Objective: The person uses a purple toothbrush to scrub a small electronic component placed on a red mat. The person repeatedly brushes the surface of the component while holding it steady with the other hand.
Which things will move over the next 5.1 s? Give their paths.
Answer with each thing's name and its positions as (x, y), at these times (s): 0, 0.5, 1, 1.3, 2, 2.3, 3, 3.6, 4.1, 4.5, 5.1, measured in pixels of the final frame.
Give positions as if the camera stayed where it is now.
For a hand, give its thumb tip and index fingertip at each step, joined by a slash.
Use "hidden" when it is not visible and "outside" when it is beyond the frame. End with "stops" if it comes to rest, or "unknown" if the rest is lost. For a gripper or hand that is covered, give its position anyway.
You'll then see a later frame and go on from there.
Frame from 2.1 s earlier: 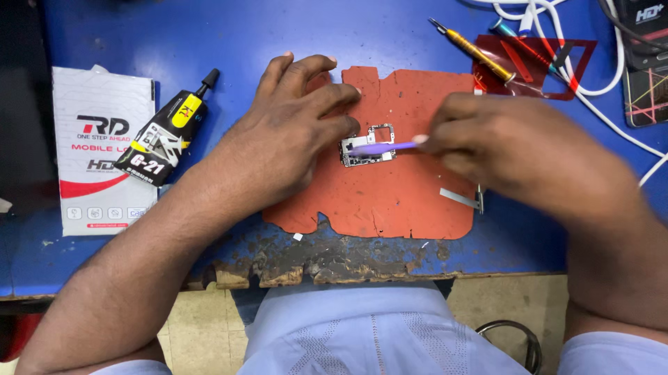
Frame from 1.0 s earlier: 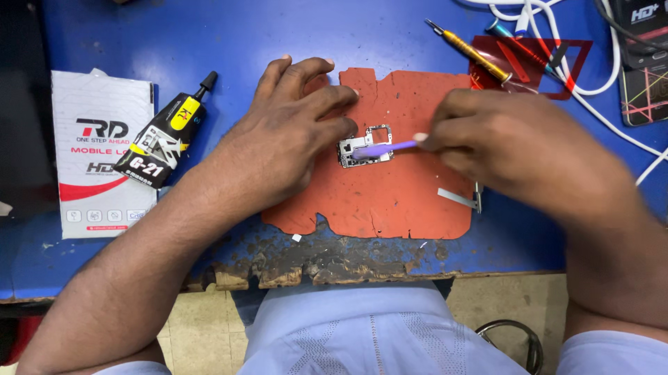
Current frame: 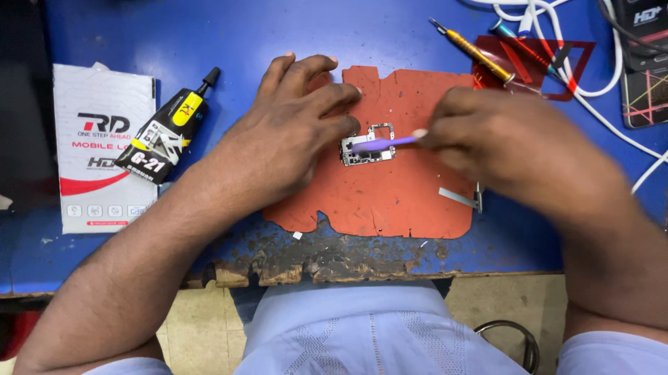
purple toothbrush: (397, 142) (382, 148) (400, 141) (407, 139) (405, 151) (406, 152) (401, 150) (395, 150) (387, 145) (385, 145) (397, 142)
right hand: (438, 159)/(423, 144) (439, 167)/(427, 157) (441, 157)/(427, 144) (447, 154)/(429, 142) (450, 165)/(433, 154) (439, 170)/(434, 158) (439, 166)/(427, 155) (428, 171)/(414, 155) (436, 165)/(424, 154) (437, 157)/(423, 146) (439, 161)/(427, 146)

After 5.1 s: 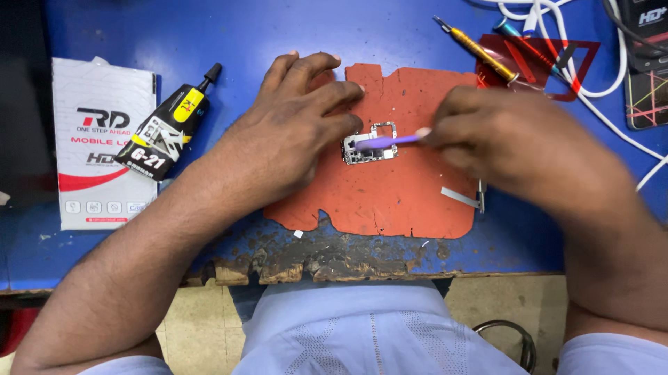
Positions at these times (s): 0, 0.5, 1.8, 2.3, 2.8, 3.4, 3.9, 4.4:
purple toothbrush: (401, 140) (395, 152) (381, 151) (401, 151) (377, 150) (377, 142) (403, 132) (377, 144)
right hand: (443, 160)/(431, 144) (451, 176)/(435, 161) (437, 167)/(424, 158) (432, 171)/(424, 154) (437, 168)/(425, 157) (438, 156)/(422, 148) (438, 141)/(425, 131) (435, 157)/(421, 150)

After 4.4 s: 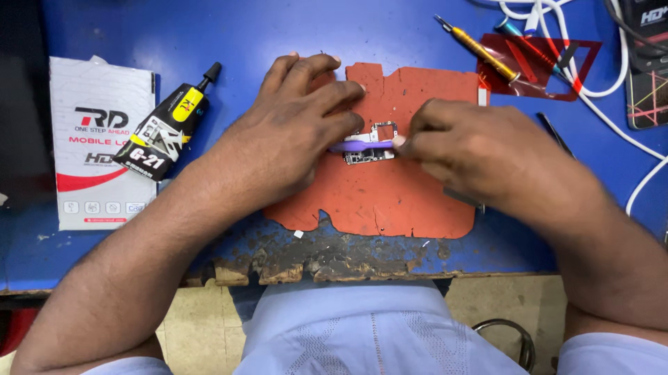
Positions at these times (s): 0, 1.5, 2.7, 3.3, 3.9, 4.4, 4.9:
purple toothbrush: (377, 145) (394, 131) (402, 138) (383, 142) (374, 144) (399, 132) (377, 141)
right hand: (435, 158)/(421, 151) (432, 150)/(417, 135) (437, 150)/(421, 137) (424, 161)/(414, 153) (428, 156)/(418, 150) (436, 148)/(422, 135) (433, 155)/(423, 150)

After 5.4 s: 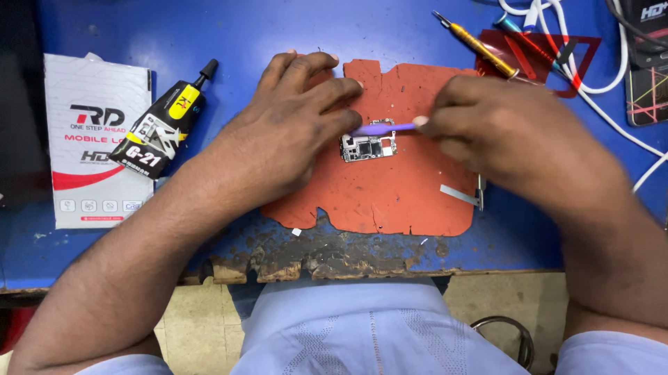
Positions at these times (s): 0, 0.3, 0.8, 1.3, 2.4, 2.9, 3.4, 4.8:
purple toothbrush: (398, 127) (407, 128) (383, 133) (408, 131) (387, 146) (404, 148) (392, 143) (392, 141)
right hand: (433, 144)/(419, 131) (445, 140)/(432, 129) (446, 150)/(432, 141) (450, 145)/(433, 132) (436, 163)/(419, 152) (446, 170)/(430, 156) (438, 162)/(427, 148) (438, 160)/(428, 150)

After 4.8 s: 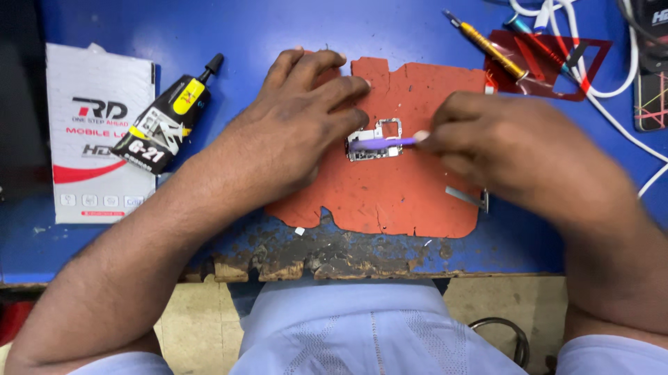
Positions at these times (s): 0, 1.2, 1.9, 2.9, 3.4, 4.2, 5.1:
purple toothbrush: (398, 142) (404, 144) (411, 140) (406, 147) (396, 145) (397, 148) (383, 150)

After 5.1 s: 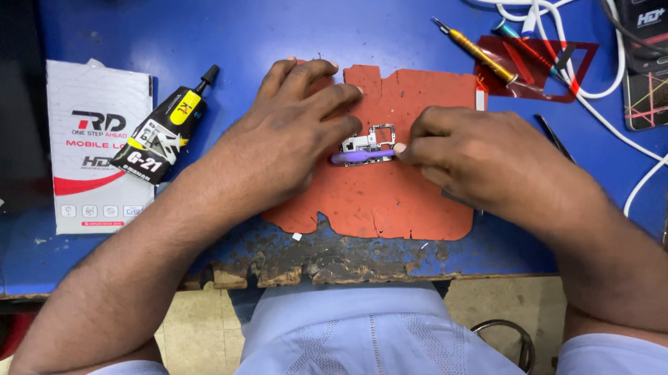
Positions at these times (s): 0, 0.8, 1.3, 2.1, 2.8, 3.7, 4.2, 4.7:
purple toothbrush: (377, 154) (403, 145) (381, 146) (397, 146) (406, 145) (379, 153) (410, 145) (377, 151)
right hand: (437, 169)/(423, 158) (446, 164)/(429, 151) (436, 164)/(423, 154) (438, 164)/(427, 152) (448, 163)/(431, 152) (431, 168)/(420, 158) (451, 159)/(436, 148) (431, 162)/(421, 157)

